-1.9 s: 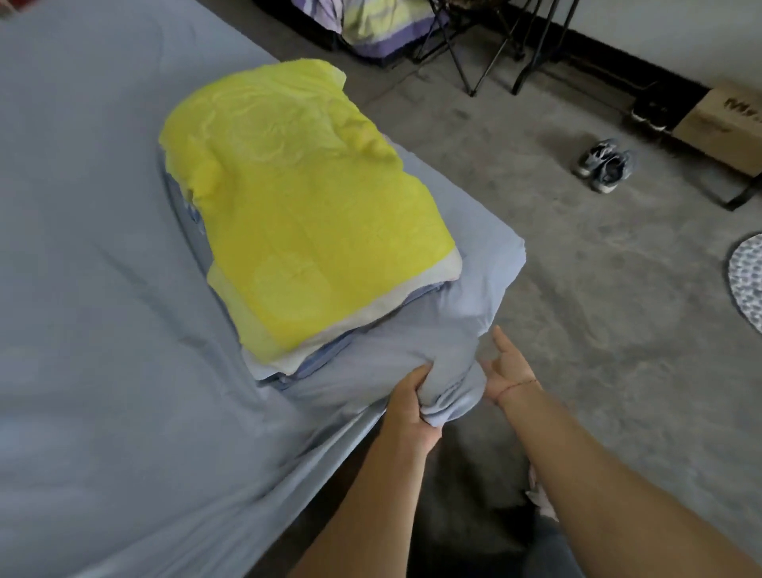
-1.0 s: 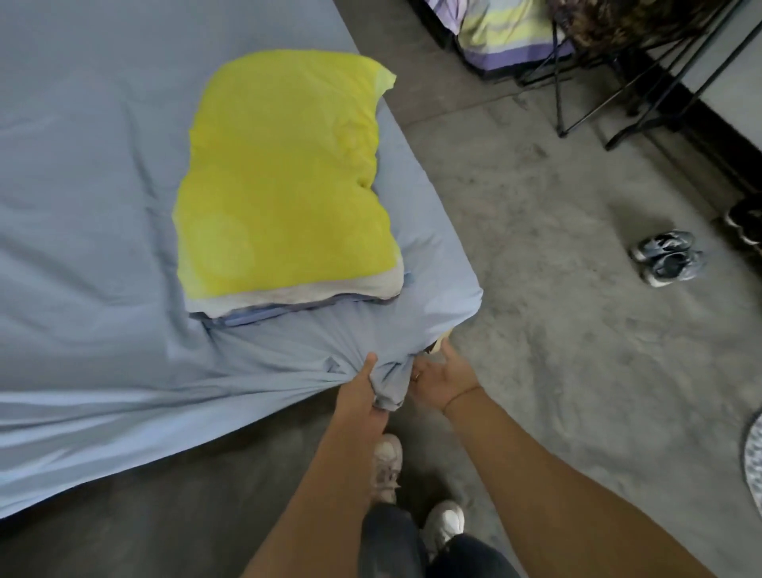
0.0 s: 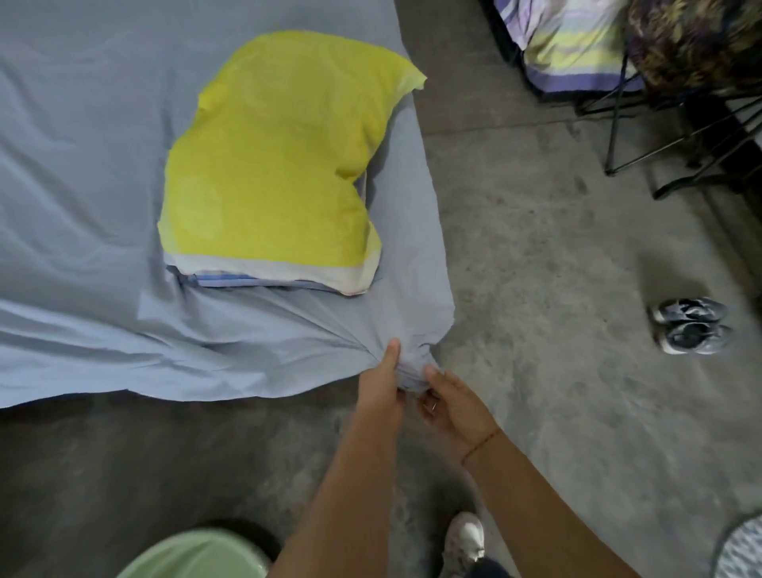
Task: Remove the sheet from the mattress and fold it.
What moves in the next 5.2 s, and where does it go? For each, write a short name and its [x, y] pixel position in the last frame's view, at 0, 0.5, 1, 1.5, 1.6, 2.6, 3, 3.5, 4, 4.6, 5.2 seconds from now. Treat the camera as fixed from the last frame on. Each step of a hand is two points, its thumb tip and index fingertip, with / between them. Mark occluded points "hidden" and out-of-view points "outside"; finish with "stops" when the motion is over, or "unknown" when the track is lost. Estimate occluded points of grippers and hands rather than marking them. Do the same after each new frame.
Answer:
light blue-grey bed sheet: [149, 262] [159, 272] [174, 234] [226, 258] [225, 262] [241, 229] [264, 224] [425, 178] [417, 170] [438, 128] [422, 132]
left hand: [397, 336]/[400, 344] [394, 352]/[416, 366] [475, 314]/[467, 312] [471, 328]/[484, 323] [472, 328]/[480, 323] [494, 281]/[490, 278] [506, 276]/[508, 269] [489, 187]/[491, 201] [483, 209]/[485, 215] [495, 134]/[490, 140] [487, 146]/[481, 175]
right hand: [416, 362]/[403, 365] [453, 299]/[413, 318] [477, 310]/[454, 326] [499, 277]/[459, 322] [480, 274]/[442, 315] [518, 236]/[500, 266] [472, 188]/[445, 217] [499, 196]/[483, 211] [449, 151]/[436, 182] [484, 147]/[494, 150] [444, 101]/[444, 129]

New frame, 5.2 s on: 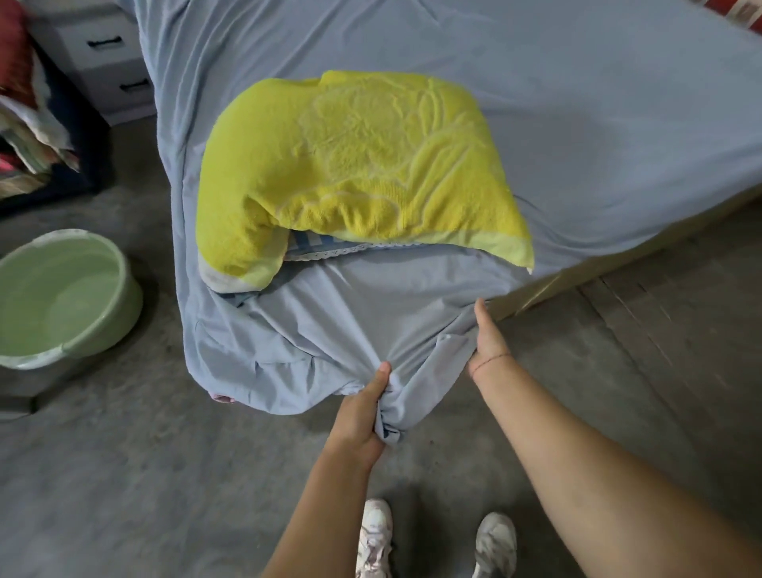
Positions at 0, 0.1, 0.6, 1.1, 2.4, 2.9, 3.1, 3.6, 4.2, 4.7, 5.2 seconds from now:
light blue-grey bed sheet: [405, 280] [408, 280] [545, 169] [547, 159] [585, 133] [606, 137] [652, 119] [688, 103] [703, 100] outside outside
left hand: [395, 362]/[399, 378] [388, 366]/[401, 378] [502, 327]/[510, 333] [499, 324]/[509, 326] [602, 286]/[613, 284] [641, 260]/[643, 266] [707, 247]/[713, 263] [745, 267]/[750, 267] outside outside outside
right hand: [475, 295]/[449, 312] [473, 300]/[457, 314] [510, 349]/[500, 348] [570, 259]/[542, 263] [616, 232]/[593, 252] [695, 274]/[674, 276] [747, 289]/[732, 288] outside/[736, 217] outside outside outside

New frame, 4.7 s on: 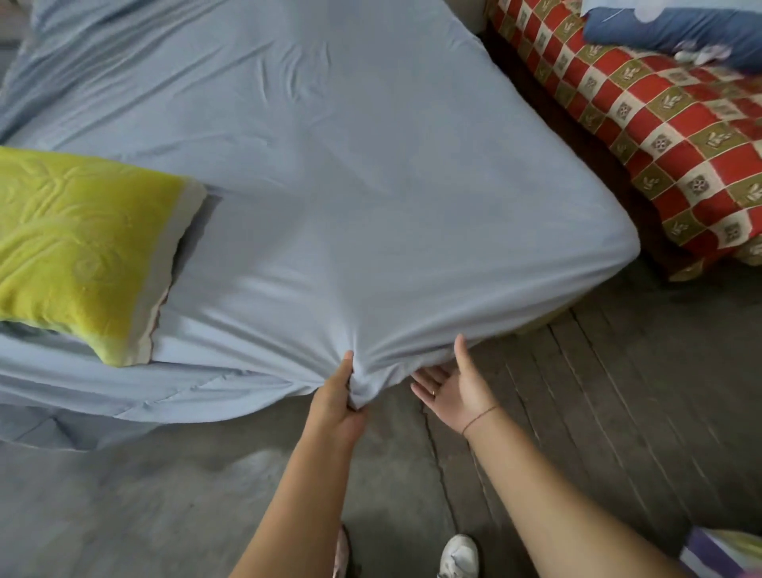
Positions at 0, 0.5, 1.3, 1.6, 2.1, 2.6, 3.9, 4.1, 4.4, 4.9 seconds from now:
light blue-grey bed sheet: [327, 209] [340, 196] [468, 158] [464, 170] [452, 183] [501, 173] [548, 162] [574, 157] [583, 156] [577, 145]
left hand: [360, 351]/[377, 348] [376, 362]/[385, 362] [592, 305]/[604, 310] [584, 313]/[593, 313] [583, 318]/[582, 326] [588, 313]/[591, 314] [682, 261]/[656, 276] [708, 247]/[691, 259] [713, 250]/[683, 264] [691, 268]/[676, 271]
right hand: [453, 334]/[424, 345] [532, 277]/[509, 278] [625, 304]/[602, 316] [627, 257]/[591, 271] [661, 253]/[634, 266] [681, 272]/[674, 277] [696, 249]/[670, 273] [716, 248]/[687, 267] [693, 227]/[672, 262] [664, 209]/[648, 242]

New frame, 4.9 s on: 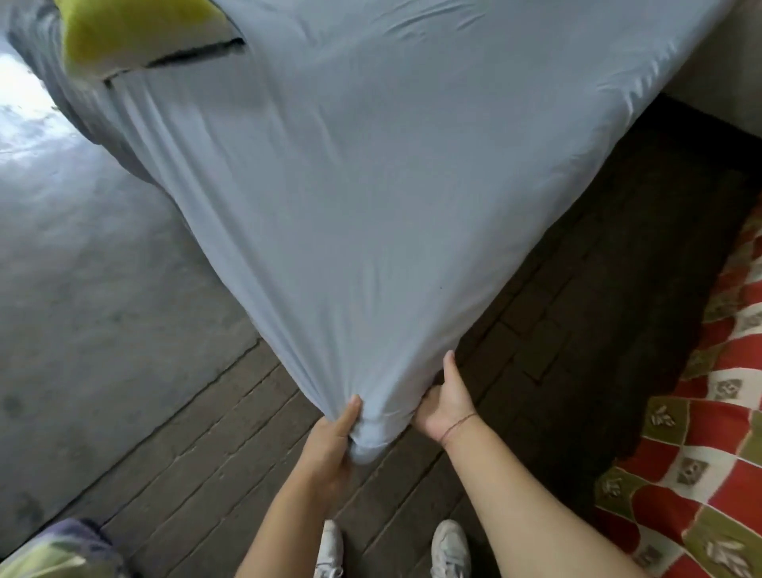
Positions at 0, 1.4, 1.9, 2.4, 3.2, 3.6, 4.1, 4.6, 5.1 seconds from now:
light blue-grey bed sheet: [375, 167] [444, 165] [477, 148] [459, 142] [505, 97] [510, 94] [504, 102] [560, 62] [537, 77]
left hand: [360, 400]/[371, 400] [472, 399]/[477, 400] [540, 359]/[524, 363] [539, 376]/[542, 382] [589, 257]/[608, 271] [562, 257]/[561, 253] [547, 285]/[539, 287] [656, 155]/[653, 165] [634, 181]/[633, 187]
right hand: [445, 344]/[404, 359] [509, 302]/[496, 310] [585, 350]/[543, 378] [575, 250]/[543, 262] [576, 244]/[560, 264] [587, 223]/[568, 240] [631, 145]/[603, 167] [677, 151]/[640, 169] [653, 129]/[610, 168]

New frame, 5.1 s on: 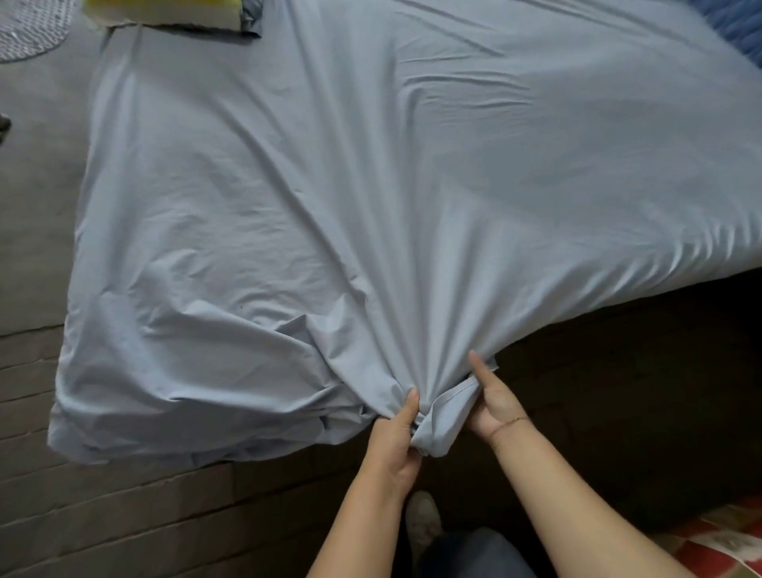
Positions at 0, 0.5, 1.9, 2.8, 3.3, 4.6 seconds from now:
light blue-grey bed sheet: [375, 209] [404, 198] [496, 198] [612, 152] [613, 156] [733, 150]
left hand: [419, 390]/[428, 395] [396, 396]/[400, 397] [523, 347]/[515, 348] [661, 301]/[647, 306] [690, 287]/[661, 304] outside
right hand: [461, 346]/[444, 354] [566, 300]/[535, 301] [605, 288]/[586, 297] [700, 274]/[659, 290] [725, 293]/[695, 307] outside

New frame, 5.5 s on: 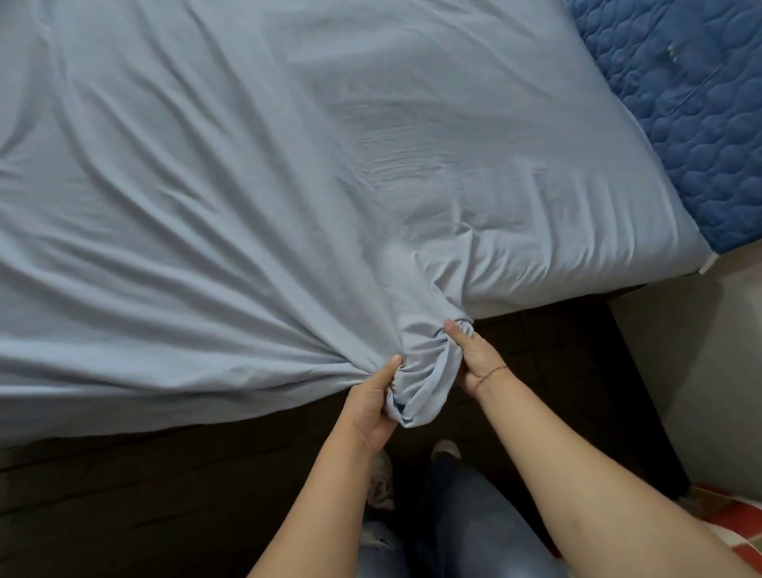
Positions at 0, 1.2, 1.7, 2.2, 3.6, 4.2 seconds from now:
light blue-grey bed sheet: [316, 197] [391, 177] [445, 189] [451, 183] [545, 164] [572, 167]
left hand: [407, 355]/[418, 357] [485, 334]/[488, 335] [576, 312]/[578, 319] [571, 314]/[570, 315] [682, 290]/[670, 300] [701, 297]/[675, 302]
right hand: [438, 321]/[433, 324] [506, 286]/[496, 304] [576, 324]/[568, 321] [595, 280]/[561, 304] [726, 262]/[701, 278] outside

